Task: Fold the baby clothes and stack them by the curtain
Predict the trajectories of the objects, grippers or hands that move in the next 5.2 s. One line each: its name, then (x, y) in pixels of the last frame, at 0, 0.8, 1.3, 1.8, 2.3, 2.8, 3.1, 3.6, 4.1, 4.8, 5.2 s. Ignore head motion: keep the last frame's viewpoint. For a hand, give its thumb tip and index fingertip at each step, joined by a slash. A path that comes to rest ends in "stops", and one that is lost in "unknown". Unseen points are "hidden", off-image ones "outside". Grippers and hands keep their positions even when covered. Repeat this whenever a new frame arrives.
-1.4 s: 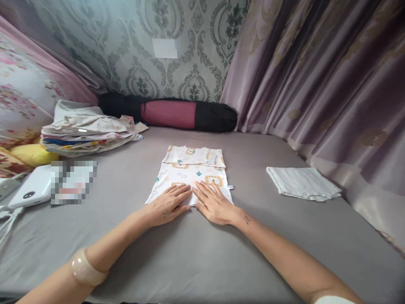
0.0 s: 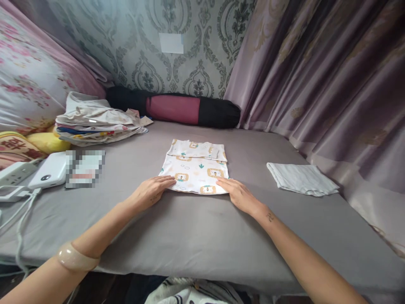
left hand: (162, 187)/(176, 183) (161, 188)/(163, 190) (167, 160)/(169, 161) (172, 151)/(173, 152) (173, 150)/(173, 152) (174, 151)/(170, 149) (192, 159)/(192, 153) (196, 161)/(196, 154) (194, 160)/(190, 152) (189, 158)/(183, 152) (182, 156)/(180, 152)
right hand: (233, 190)/(215, 183) (238, 194)/(225, 193) (232, 167)/(232, 172) (228, 156)/(227, 158) (228, 156)/(228, 157) (229, 156)/(229, 157) (215, 156)/(214, 152) (199, 162)/(197, 154) (201, 161)/(203, 153) (210, 160)/(217, 154) (213, 161)/(219, 155)

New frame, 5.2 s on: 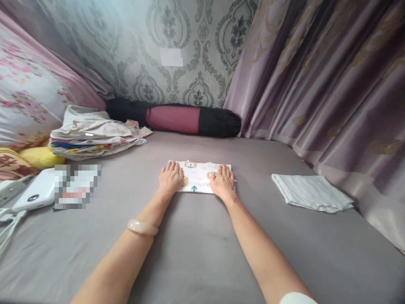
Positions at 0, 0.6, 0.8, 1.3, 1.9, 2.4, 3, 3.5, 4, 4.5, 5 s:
left hand: (182, 169)/(179, 164) (179, 170)/(177, 164) (177, 170)/(174, 163) (178, 169)/(175, 161) (184, 171)/(181, 166) (189, 171)/(186, 164) (192, 175)/(190, 166) (198, 176)/(198, 167) (198, 176)/(199, 170) (184, 173)/(187, 170) (172, 170)/(176, 169)
right hand: (214, 174)/(221, 167) (219, 172)/(226, 165) stops

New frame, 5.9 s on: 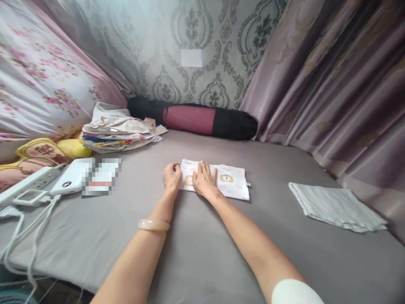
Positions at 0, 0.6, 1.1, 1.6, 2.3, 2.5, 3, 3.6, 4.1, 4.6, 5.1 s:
left hand: (177, 167)/(180, 165) (174, 164)/(177, 162) (170, 162)/(172, 161) (169, 162)/(171, 160) (189, 171)/(193, 164) (189, 173)/(193, 167) (189, 175)/(195, 168) (203, 177)/(203, 170) (205, 179)/(203, 170) stops

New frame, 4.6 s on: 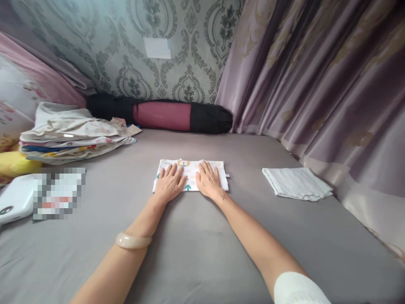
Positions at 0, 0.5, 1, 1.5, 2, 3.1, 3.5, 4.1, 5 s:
white baby garment with lion print: (192, 176) (192, 176) (192, 176) (192, 176) (192, 175) (192, 175) (194, 175) (198, 154) (195, 176)
left hand: (185, 177)/(182, 168) (185, 177)/(183, 168) (186, 177)/(182, 167) (174, 164)/(178, 166) (174, 162)/(177, 161) (169, 157)/(172, 158) (168, 161)/(168, 162) (166, 146)/(174, 144) (162, 186)/(173, 185)

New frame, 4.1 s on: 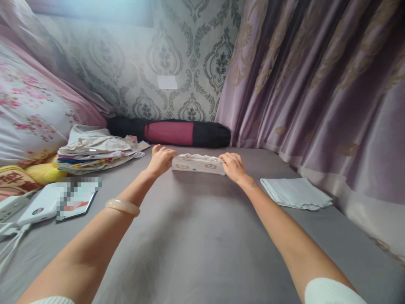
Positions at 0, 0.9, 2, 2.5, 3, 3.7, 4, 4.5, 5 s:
white baby garment with lion print: (198, 164) (195, 184) (195, 188) (196, 184) stops
left hand: (171, 158)/(178, 156) (166, 193)/(176, 193) (169, 193)/(174, 194) (170, 192)/(174, 194) (192, 182)/(196, 176) (195, 180)/(196, 176) (194, 180)/(193, 174) (188, 179)/(185, 175) unknown
right hand: (223, 162)/(218, 160) (224, 194)/(215, 194) (229, 198)/(219, 193) (227, 191)/(220, 192) (198, 181)/(197, 175) (199, 181)/(199, 174) (203, 180)/(204, 174) (210, 180)/(214, 175) (217, 180)/(220, 175)

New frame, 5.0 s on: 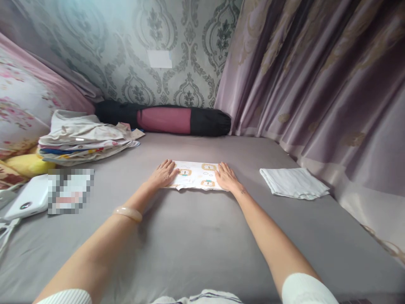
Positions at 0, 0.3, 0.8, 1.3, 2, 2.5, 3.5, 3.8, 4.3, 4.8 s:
right hand: (216, 171)/(219, 165) (218, 171)/(219, 165) (206, 171)/(210, 165) (198, 173)/(200, 165) (191, 175)/(192, 167) (183, 172)/(188, 164) (174, 171)/(178, 164) (170, 171)/(173, 164) (165, 171)/(168, 163) (162, 170)/(165, 162)

